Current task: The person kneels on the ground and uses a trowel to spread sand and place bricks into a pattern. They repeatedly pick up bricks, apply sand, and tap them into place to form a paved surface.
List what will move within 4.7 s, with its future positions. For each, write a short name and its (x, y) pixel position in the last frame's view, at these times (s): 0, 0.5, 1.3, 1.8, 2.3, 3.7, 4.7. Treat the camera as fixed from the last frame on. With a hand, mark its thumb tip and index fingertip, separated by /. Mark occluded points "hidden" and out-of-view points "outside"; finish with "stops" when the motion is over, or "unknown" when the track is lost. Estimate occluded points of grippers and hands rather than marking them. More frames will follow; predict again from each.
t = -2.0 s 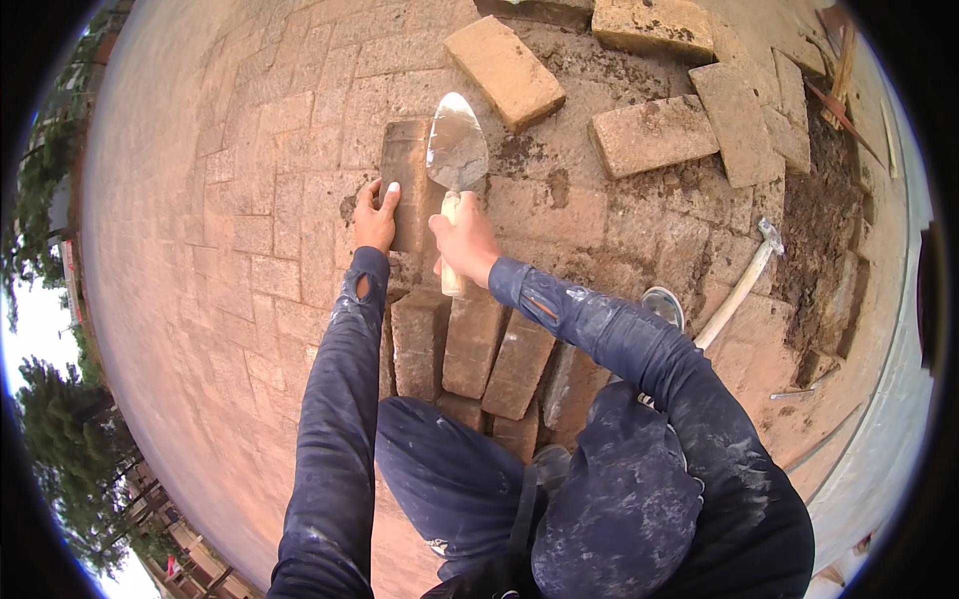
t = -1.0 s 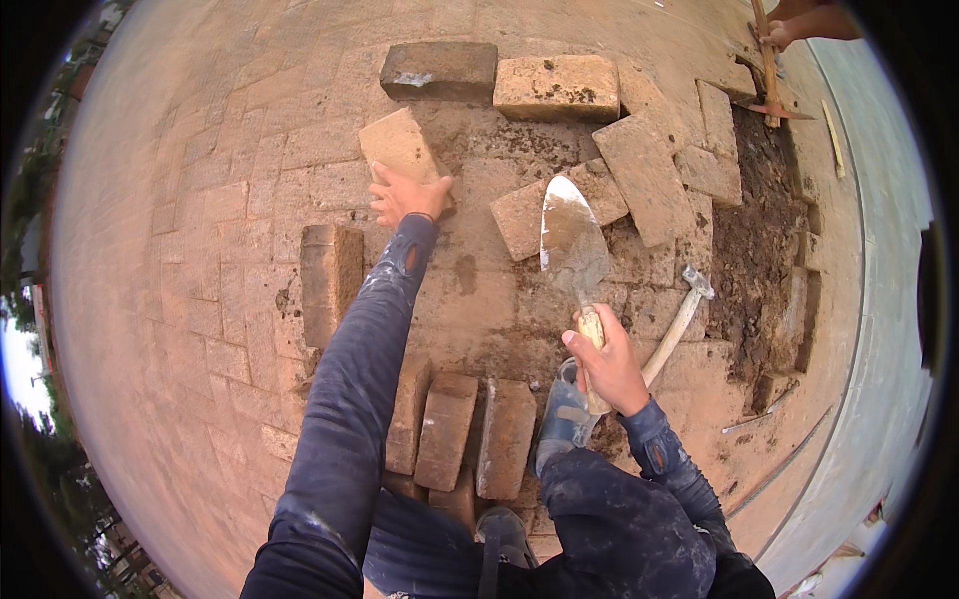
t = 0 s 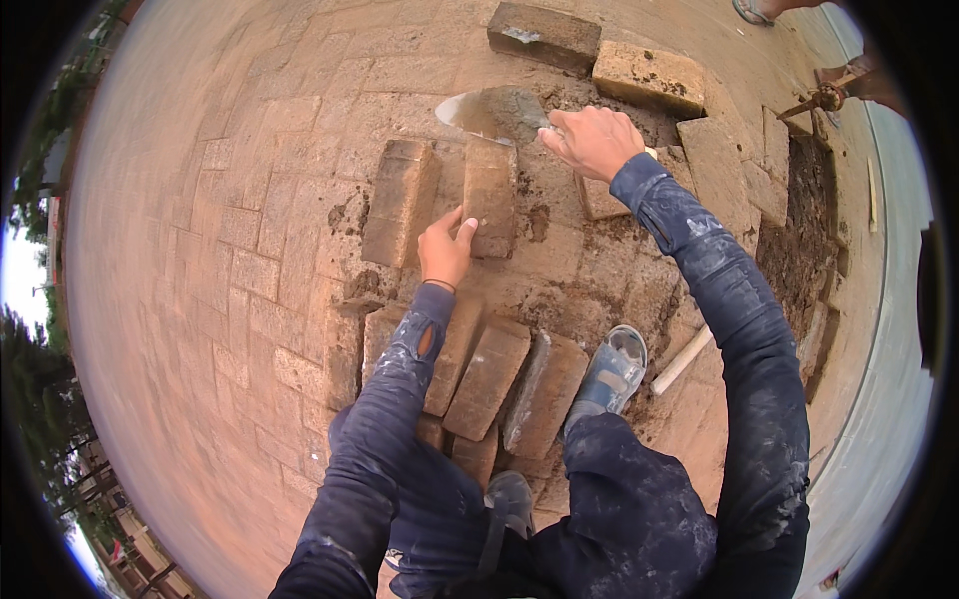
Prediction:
steel trowel with pale handle: (517, 117) (501, 171) (516, 189) (512, 177) (651, 223) (672, 250) (532, 145)
tan paving brick: (489, 198) (485, 212) (485, 212) (485, 212) (494, 192) (517, 187) (508, 227)
left hand: (468, 225)/(456, 211) (348, 317)/(350, 307) (350, 303)/(364, 312) (367, 296)/(378, 307) (503, 217)/(467, 196) (463, 244)/(518, 210) (503, 267)/(450, 226)
right hand: (542, 137)/(562, 134) (539, 176)/(563, 168) (554, 202)/(572, 190) (547, 208)/(570, 206) (665, 260)/(675, 278) (676, 288)/(675, 313) (573, 185)/(580, 169)

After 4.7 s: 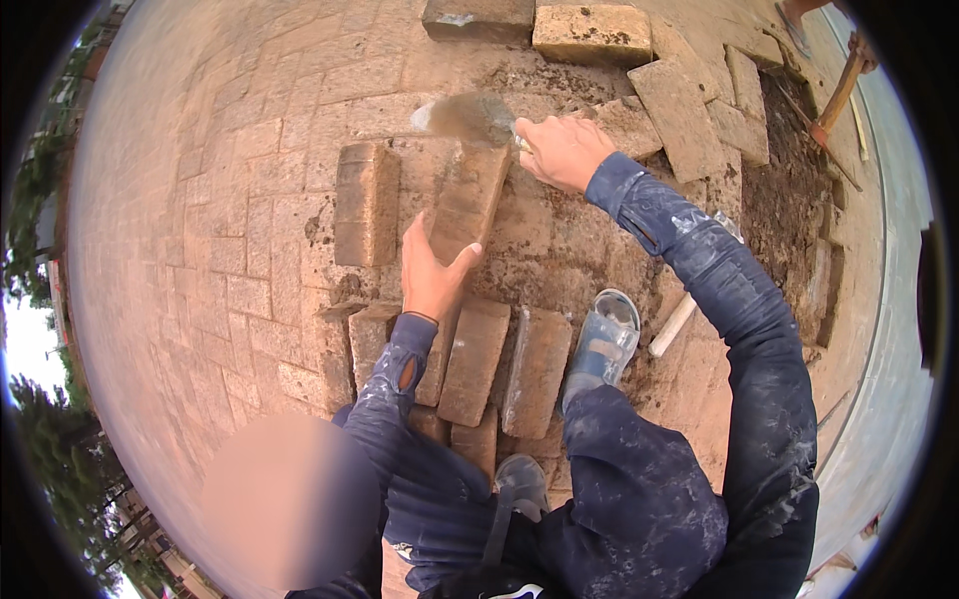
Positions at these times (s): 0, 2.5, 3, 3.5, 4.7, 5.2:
steel trowel with pale handle: (482, 121) (485, 216) (489, 200) (481, 244) (521, 281) (503, 272)
tan paving brick: (466, 205) (465, 194) (465, 194) (465, 194) (476, 180) (475, 176)
left hand: (475, 247)/(418, 215) (373, 335)/(358, 323) (377, 335)/(362, 323) (370, 335)/(357, 325) (491, 185)/(439, 161) (499, 192)/(445, 161)
right hand: (530, 153)/(535, 137) (547, 247)/(547, 223) (553, 239)/(552, 210) (542, 250)/(530, 229) (564, 315)/(577, 303) (543, 307)/(556, 294)

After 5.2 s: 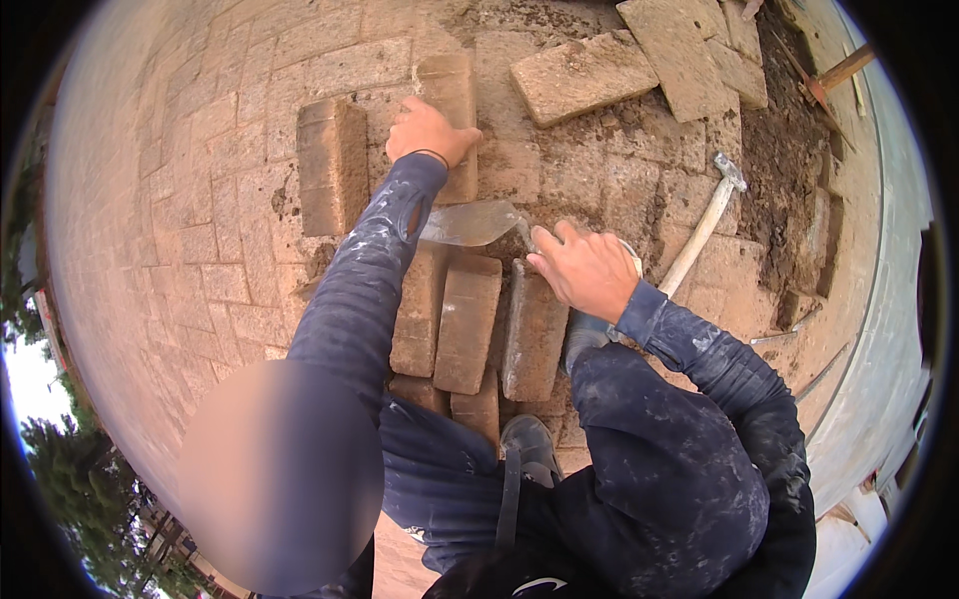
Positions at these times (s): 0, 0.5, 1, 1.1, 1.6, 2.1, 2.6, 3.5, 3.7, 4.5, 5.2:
steel trowel with pale handle: (489, 225) (486, 225) (502, 210) (492, 217) (590, 133) (525, 135) (528, 60) (541, 41) (595, 93) (726, 203) (695, 191)
tan paving brick: (447, 120) (447, 120) (450, 118) (446, 122) (448, 121) (444, 122) (444, 122) (445, 120) (427, 127) (376, 154) (376, 154)
tan paving brick with dirt specks: (584, 76) (584, 76) (584, 76) (584, 76) (584, 76) (584, 76) (584, 76) (584, 76) (584, 76) (584, 76) (553, 114)
left hand: (476, 137)/(412, 109) (476, 137)/(412, 108) (477, 134)/(413, 105) (470, 137)/(409, 110) (430, 120)/(394, 122) (380, 159)/(365, 158) (531, 207)/(523, 192) (481, 122)/(406, 104) (451, 127)/(385, 115) (557, 127)/(515, 50) (547, 162)/(492, 104)
right hand: (537, 261)/(550, 245) (542, 256)/(553, 239) (547, 245)/(562, 237) (546, 247)/(560, 240) (586, 201)/(594, 208) (489, 197)/(504, 201) (553, 135)/(574, 126) (560, 108)/(582, 103) (606, 161)/(622, 158) (695, 241)/(694, 244) (673, 241)/(672, 242)

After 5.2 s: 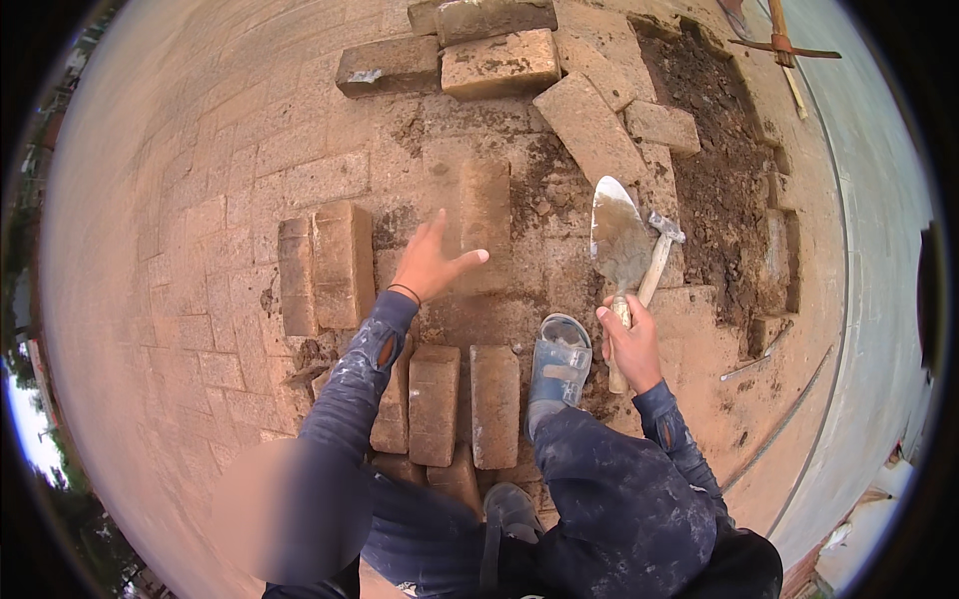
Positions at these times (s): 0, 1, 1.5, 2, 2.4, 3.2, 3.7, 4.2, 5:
steel trowel with pale handle: (619, 258) (504, 216) (516, 252) (497, 190) (517, 237) (570, 204) (534, 204) (527, 245) (585, 245)
tan paving brick with dirt specks: (484, 214) (479, 232) (477, 222) (479, 232) (479, 232) (479, 232) (481, 224) (486, 224) (437, 227)
left hand: (483, 259)/(434, 212) (470, 280)/(457, 275) (470, 281)/(456, 276) (433, 393)/(431, 384) (402, 455)/(401, 448) (467, 381)/(464, 372) (462, 261)/(443, 242) (476, 232)/(449, 217) (457, 256)/(424, 204)
right hand: (603, 308)/(605, 309) (535, 244)/(556, 242) (539, 274)/(560, 271) (537, 215)/(560, 212) (557, 235)/(587, 233) (565, 253)/(576, 262) (514, 237)/(519, 249) (521, 264)/(520, 286) (574, 270)/(569, 286)

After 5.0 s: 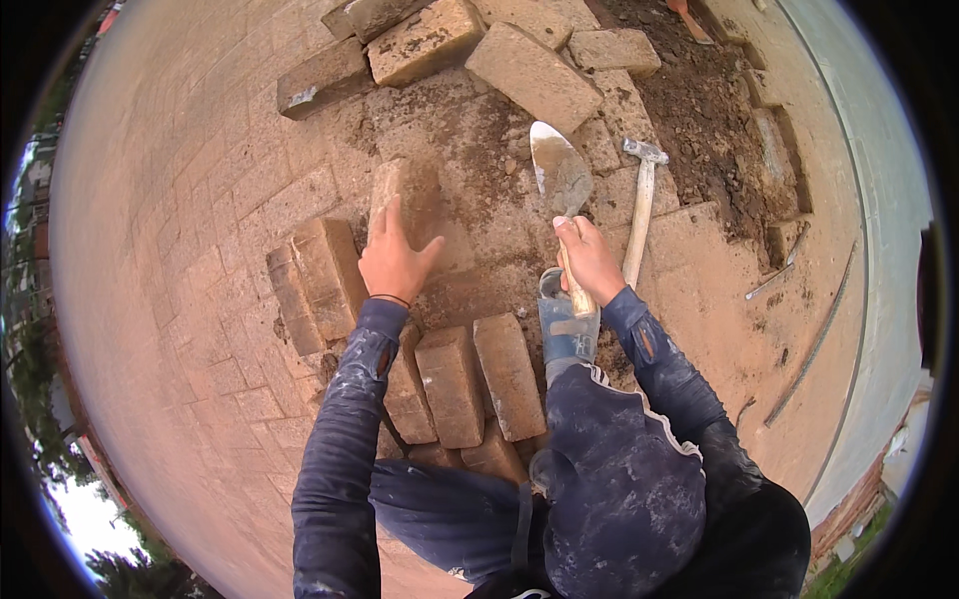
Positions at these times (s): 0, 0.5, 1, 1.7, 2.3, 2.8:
steel trowel with pale handle: (563, 192) (543, 181) (568, 149) (502, 181) (492, 276) (518, 161)
tan paving brick with dirt specks: (408, 214) (445, 226) (504, 227) (475, 237) (486, 211) (489, 215)
left hand: (438, 236)/(392, 196) (482, 273)/(416, 248) (534, 294)/(477, 249) (491, 279)/(440, 249) (430, 321)/(399, 299) (485, 268)/(431, 237)
right hand: (558, 221)/(560, 237) (543, 226)/(549, 222) (586, 211)/(596, 202) (548, 233)/(555, 212) (539, 301)/(542, 279) (547, 217)/(555, 203)

